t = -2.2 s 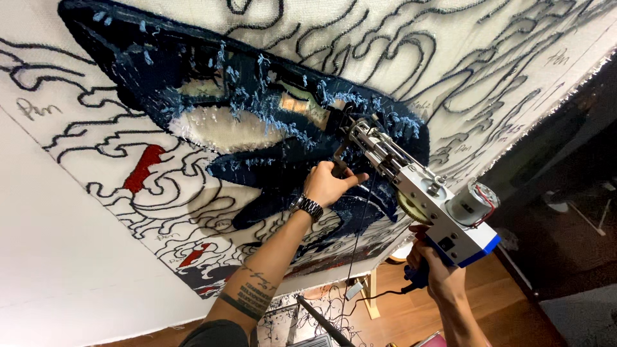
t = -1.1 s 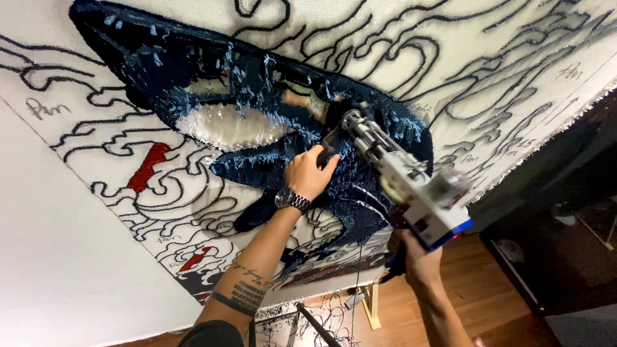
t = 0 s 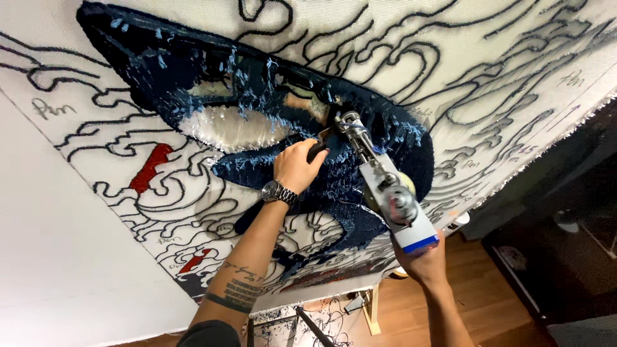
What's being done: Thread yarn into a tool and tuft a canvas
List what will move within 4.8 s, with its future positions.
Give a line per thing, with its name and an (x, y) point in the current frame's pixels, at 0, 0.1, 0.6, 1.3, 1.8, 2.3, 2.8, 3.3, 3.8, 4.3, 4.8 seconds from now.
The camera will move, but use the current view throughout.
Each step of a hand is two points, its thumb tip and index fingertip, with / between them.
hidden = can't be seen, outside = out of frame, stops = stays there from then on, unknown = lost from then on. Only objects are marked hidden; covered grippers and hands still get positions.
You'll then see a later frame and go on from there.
white and blue tufting gun: (391, 193) (402, 188) (399, 191) (405, 184) (413, 177) (436, 185) (468, 206) (449, 213) (432, 199) (428, 195) (437, 217)
left hand: (326, 151)/(318, 150) (329, 151)/(319, 152) (327, 147)/(316, 150) (328, 143)/(318, 140) (331, 134)/(319, 135) (336, 130)/(334, 137) (347, 104)/(341, 92) (350, 91)/(337, 88) (353, 89)/(339, 88) stops
right hand: (393, 239)/(404, 235) (391, 233)/(394, 219) (384, 232)/(383, 229) (387, 223)/(385, 241) (397, 214)/(391, 224) (413, 222)/(415, 242) (451, 248)/(453, 245) (443, 258)/(446, 250) (430, 247)/(427, 236) (421, 243)/(423, 228) (429, 264)/(433, 260)

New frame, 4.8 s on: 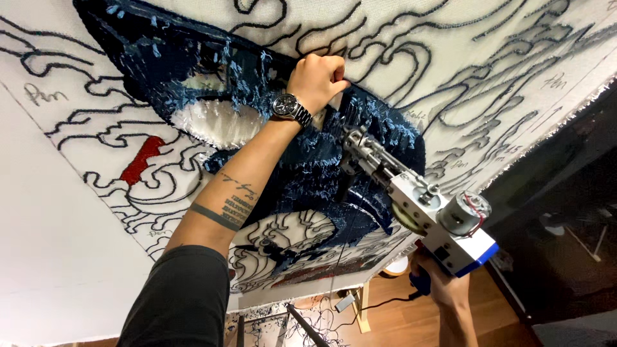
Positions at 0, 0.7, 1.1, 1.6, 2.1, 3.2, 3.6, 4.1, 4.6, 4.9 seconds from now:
white and blue tufting gun: (426, 210) (421, 193) (415, 190) (401, 182) (397, 183) (392, 184) (393, 184) (392, 182) (397, 178) (400, 171)
left hand: (346, 84)/(337, 81) (346, 84)/(337, 81) (346, 84)/(336, 81) (343, 83)/(330, 75) (342, 83)/(330, 76) (341, 81)/(330, 74) (343, 82)/(329, 73) (340, 74)/(328, 71) (335, 72)/(326, 69) (337, 70)/(324, 69)
right hand: (417, 255)/(421, 251) (413, 238)/(412, 228) (410, 236)/(411, 228) (381, 228)/(380, 219) (376, 233)/(377, 230) (377, 227)/(383, 228) (378, 226)/(383, 217) (379, 225)/(381, 220) (384, 220)/(387, 214) (383, 222)/(384, 225)

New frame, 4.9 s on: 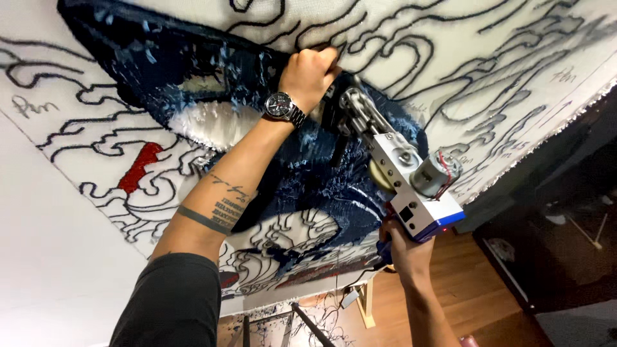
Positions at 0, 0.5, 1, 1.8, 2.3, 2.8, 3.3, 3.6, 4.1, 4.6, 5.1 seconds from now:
white and blue tufting gun: (403, 172) (420, 190) (449, 203) (470, 217) (474, 218) (484, 231) (465, 235) (459, 238) (463, 241) stops
left hand: (335, 68)/(322, 67) (331, 72)/(320, 69) (347, 112)/(341, 84) (345, 115)/(345, 92) (360, 104)/(360, 92) (347, 133)/(342, 128) (331, 94)/(344, 86) (314, 92)/(328, 76) (339, 141)/(336, 113) (332, 135)/(317, 101) (335, 129)/(314, 94)
right hand: (387, 225)/(388, 228) (405, 234)/(407, 219) (430, 246)/(430, 246) (440, 262)/(449, 270) (444, 261)/(446, 256) (457, 276)/(457, 259) (445, 283)/(448, 263) (445, 286)/(443, 276) (452, 295)/(452, 268) (458, 296)/(458, 269) (457, 297)/(460, 276)

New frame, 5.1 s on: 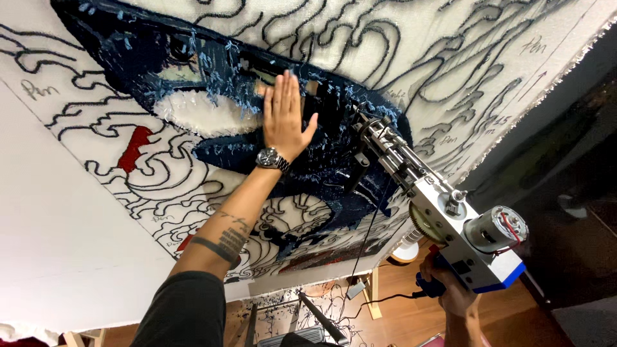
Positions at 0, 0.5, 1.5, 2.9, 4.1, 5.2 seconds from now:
white and blue tufting gun: (443, 214) (442, 214) (441, 209) (435, 217) (435, 219) (420, 195)
left hand: (318, 113)/(295, 80) (330, 135)/(328, 107) (308, 109)/(308, 81) (340, 121)/(364, 119) (312, 125)/(305, 136) (365, 185)/(355, 159)
right hand: (434, 268)/(437, 248) (435, 269)/(436, 248) (436, 264)/(439, 243) (431, 273)/(430, 253) (433, 276)/(429, 260) (415, 252)/(413, 234)

